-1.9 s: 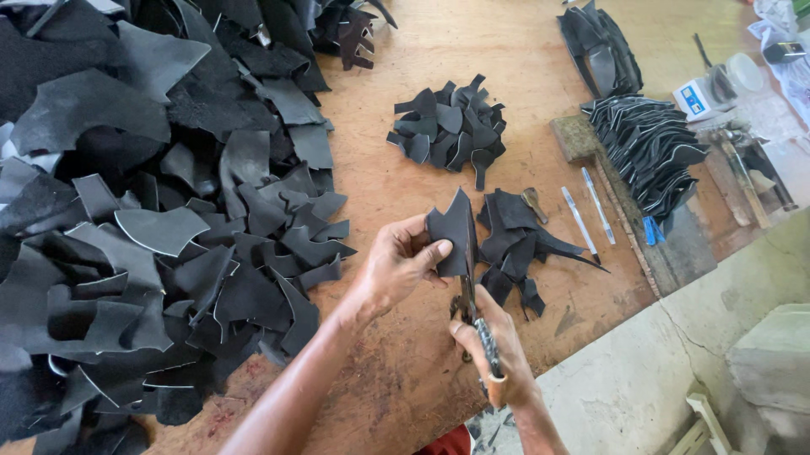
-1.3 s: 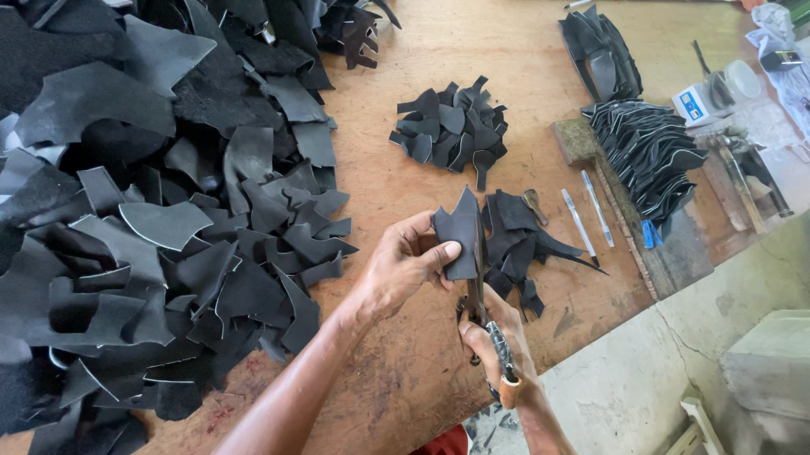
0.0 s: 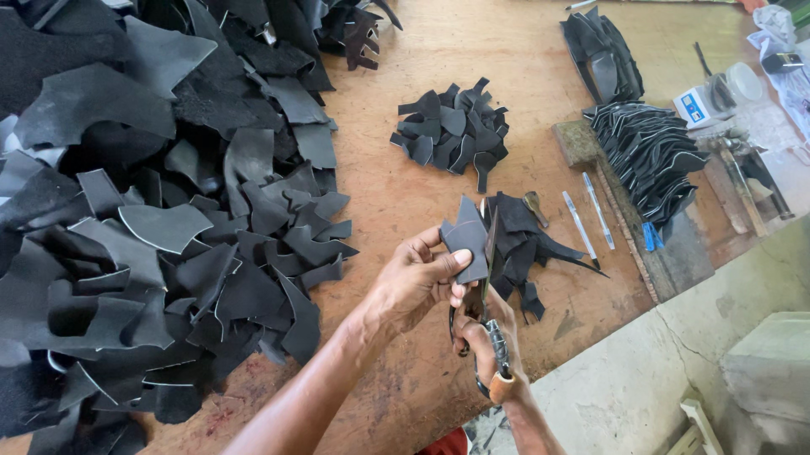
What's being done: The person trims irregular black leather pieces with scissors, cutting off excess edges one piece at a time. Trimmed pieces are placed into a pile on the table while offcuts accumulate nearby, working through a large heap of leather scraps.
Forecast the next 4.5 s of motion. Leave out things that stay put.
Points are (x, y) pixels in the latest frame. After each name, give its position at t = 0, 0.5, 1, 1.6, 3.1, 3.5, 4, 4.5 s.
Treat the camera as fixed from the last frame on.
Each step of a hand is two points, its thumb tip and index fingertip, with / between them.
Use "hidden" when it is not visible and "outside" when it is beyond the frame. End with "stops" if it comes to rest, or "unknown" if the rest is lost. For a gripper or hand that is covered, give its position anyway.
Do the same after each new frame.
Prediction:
left hand: (466, 254)/(474, 241) (459, 239)/(464, 242) (456, 241)/(465, 243) (455, 247)/(462, 251) (455, 246)/(462, 242) stops
right hand: (467, 319)/(455, 293) (454, 314)/(451, 306) (460, 309)/(453, 281) (467, 321)/(457, 307) (459, 333)/(463, 310) (458, 323)/(461, 301) (461, 322)/(461, 276) (466, 328)/(462, 315)

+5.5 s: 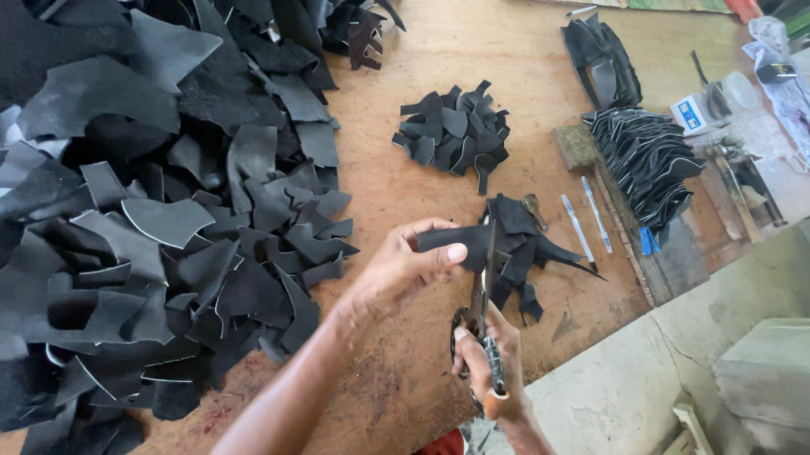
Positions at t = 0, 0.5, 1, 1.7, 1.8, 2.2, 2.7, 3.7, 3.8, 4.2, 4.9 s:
large metal scissors: (482, 310) (478, 293) (480, 294) (471, 313) (475, 307) (485, 305) (471, 297) (478, 286) (478, 287) (478, 288) (480, 301)
black leather piece: (461, 245) (460, 245) (453, 245) (447, 258) (444, 257) (436, 225) (454, 219) (463, 216) (464, 217) (465, 220) (467, 231)
left hand: (460, 250)/(467, 240) (465, 237)/(470, 240) (464, 238)/(469, 239) (460, 256)/(464, 256) (452, 254)/(458, 254) (436, 244)/(441, 244) (451, 236)/(460, 235) (459, 232)/(468, 228) (459, 233)/(469, 228) (457, 233)/(467, 234) (458, 238)/(468, 244)
right hand: (461, 333)/(455, 325) (457, 303)/(456, 296) (462, 318)/(460, 312) (452, 329)/(452, 336) (453, 321)/(457, 328) (458, 318)/(462, 324) (454, 324)/(454, 301) (459, 311)/(456, 268) (460, 313)/(458, 263) (462, 314)/(461, 313) (466, 323)/(465, 320)

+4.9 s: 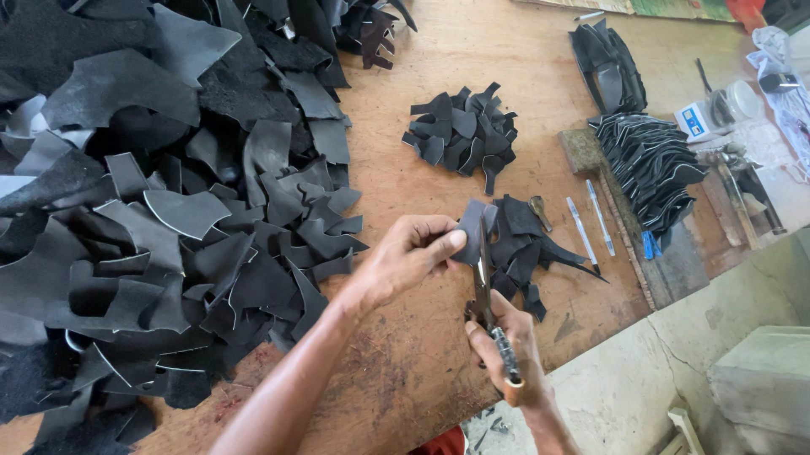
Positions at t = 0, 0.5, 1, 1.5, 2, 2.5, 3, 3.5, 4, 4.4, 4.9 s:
large metal scissors: (483, 301) (486, 294) (489, 301) (491, 296) (494, 292) (493, 293) (492, 299) (480, 307) (478, 338) (458, 348) (489, 340)
black leather piece: (472, 231) (477, 237) (478, 245) (485, 242) (486, 247) (486, 246) (488, 251) (480, 266) (481, 309) (454, 330) (442, 204)
left hand: (464, 239)/(473, 244) (471, 243)/(474, 250) (469, 251)/(471, 262) (473, 238)/(469, 235) (478, 242)/(472, 242) (477, 241)/(475, 241) (476, 246)/(478, 246) (475, 246)/(476, 255) (471, 285)/(472, 297) (443, 317)/(443, 320) (448, 266)/(455, 237)
right hand: (469, 323)/(468, 320) (468, 315)/(470, 309) (480, 325)/(485, 328) (474, 321)/(474, 317) (477, 312)/(472, 293) (481, 315)/(466, 290) (475, 312)/(466, 299) (465, 324)/(453, 301) (464, 358)/(451, 337) (441, 367)/(438, 354) (467, 356)/(471, 369)

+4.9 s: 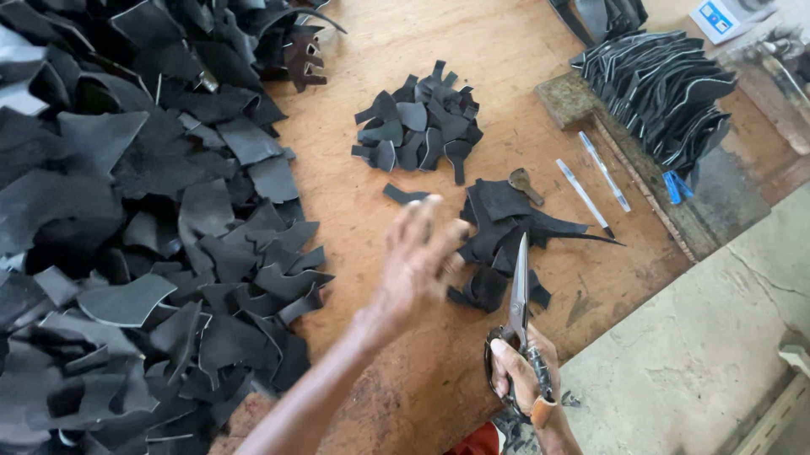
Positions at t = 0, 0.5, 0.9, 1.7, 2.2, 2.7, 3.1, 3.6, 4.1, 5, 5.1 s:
large metal scissors: (519, 321) (527, 331) (572, 329) (577, 312) (577, 334) (605, 357) (614, 368) (612, 367) (622, 372) (596, 347) (593, 346)
small black leather offcut: (538, 292) (538, 292) (538, 292) (538, 292) (538, 292) (552, 311) (546, 312) (542, 358) hidden hidden hidden
left hand: (453, 257)/(453, 226) (439, 334)/(437, 288) (454, 342)/(450, 285) (507, 338)/(524, 293) (468, 321)/(482, 286) (507, 359)/(528, 322) (503, 373)/(516, 329) (504, 364)/(522, 323) (521, 408)/(539, 373) (450, 338)/(456, 268) (450, 332)/(454, 265)
right hand: (498, 342)/(506, 355) (504, 350)/(510, 363) (541, 349)/(542, 356) (549, 322)/(552, 326) (546, 346)/(549, 349) (557, 366)/(561, 370) (565, 379)/(576, 379) (564, 381)/(576, 378) (571, 387)/(579, 385) (557, 375)/(559, 376) (554, 372)/(556, 376)

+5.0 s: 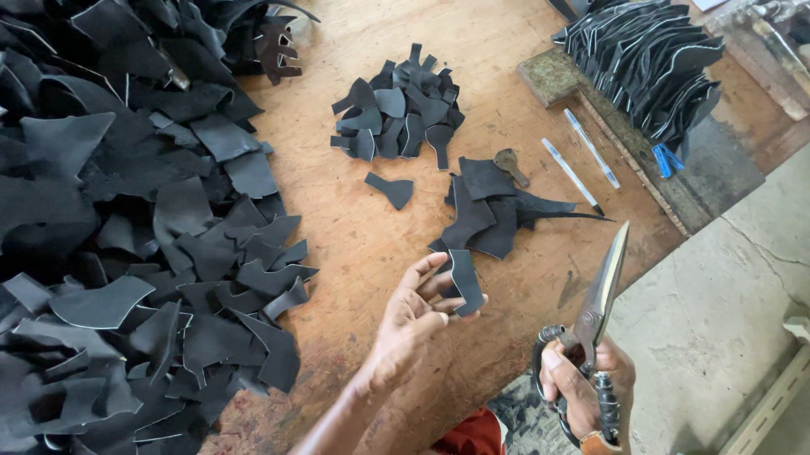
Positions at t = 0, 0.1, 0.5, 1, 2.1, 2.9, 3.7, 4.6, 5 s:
large metal scissors: (590, 324) (588, 323) (607, 329) (574, 320) (556, 323) (537, 336) (544, 329) (508, 331) (506, 301)
black leather piece with narrow tab: hidden hidden hidden (529, 219) (529, 219) (533, 222) (448, 246) (419, 220) (407, 214)
black leather scrap with long thin tail: (528, 210) (528, 210) (528, 210) (516, 247) (515, 277) stops
curved black leather piece: (470, 219) (470, 219) (470, 219) (464, 247) (449, 297) hidden hidden hidden hidden
left hand: (444, 323)/(447, 253) (443, 317)/(444, 250) (488, 313)/(487, 289) (456, 301)/(457, 282) (512, 241)/(505, 209) (513, 230)/(511, 219) (441, 269)/(439, 247) (416, 221)/(426, 194) (423, 217)/(423, 193)
right hand: (553, 354)/(555, 355) (549, 351)/(552, 354) (567, 354)/(573, 356) (541, 346)/(545, 349) (526, 346)/(529, 344) (510, 352)/(514, 346) (514, 351)/(520, 345) (504, 361)/(494, 356) (487, 322)/(502, 332)

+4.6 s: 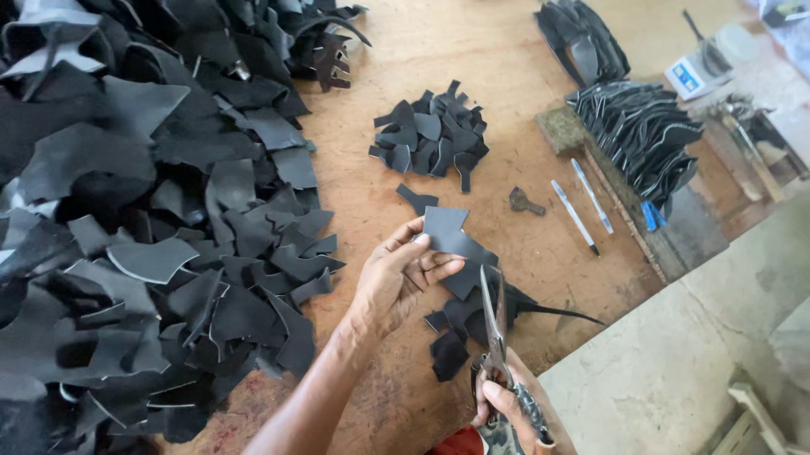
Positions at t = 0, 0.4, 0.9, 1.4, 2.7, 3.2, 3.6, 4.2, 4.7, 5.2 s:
large metal scissors: (497, 358) (497, 328) (510, 327) (506, 329) (497, 313) (496, 315) (497, 329) (509, 335) (500, 325) (492, 319)
black leather piece with narrow tab: (451, 234) (436, 228) (442, 231) (425, 250) (434, 260) (434, 263) (439, 270) (428, 231) (449, 237) (450, 237)
left hand: (427, 240)/(437, 218) (433, 238)/(433, 217) (439, 247)/(438, 224) (441, 250)/(440, 240) (472, 264)/(477, 259) (474, 269)/(481, 265) (477, 278)/(480, 276) (442, 251)/(446, 249) (455, 260)/(457, 240) (463, 262)/(459, 249)
right hand: (493, 386)/(480, 381) (478, 347)/(490, 359) (489, 341)/(509, 357) (486, 347)/(507, 358) (478, 335)/(490, 328) (478, 333)/(487, 330) (483, 348)/(480, 347) (492, 356)/(498, 355) (484, 342)/(491, 346) (477, 337)/(489, 340)

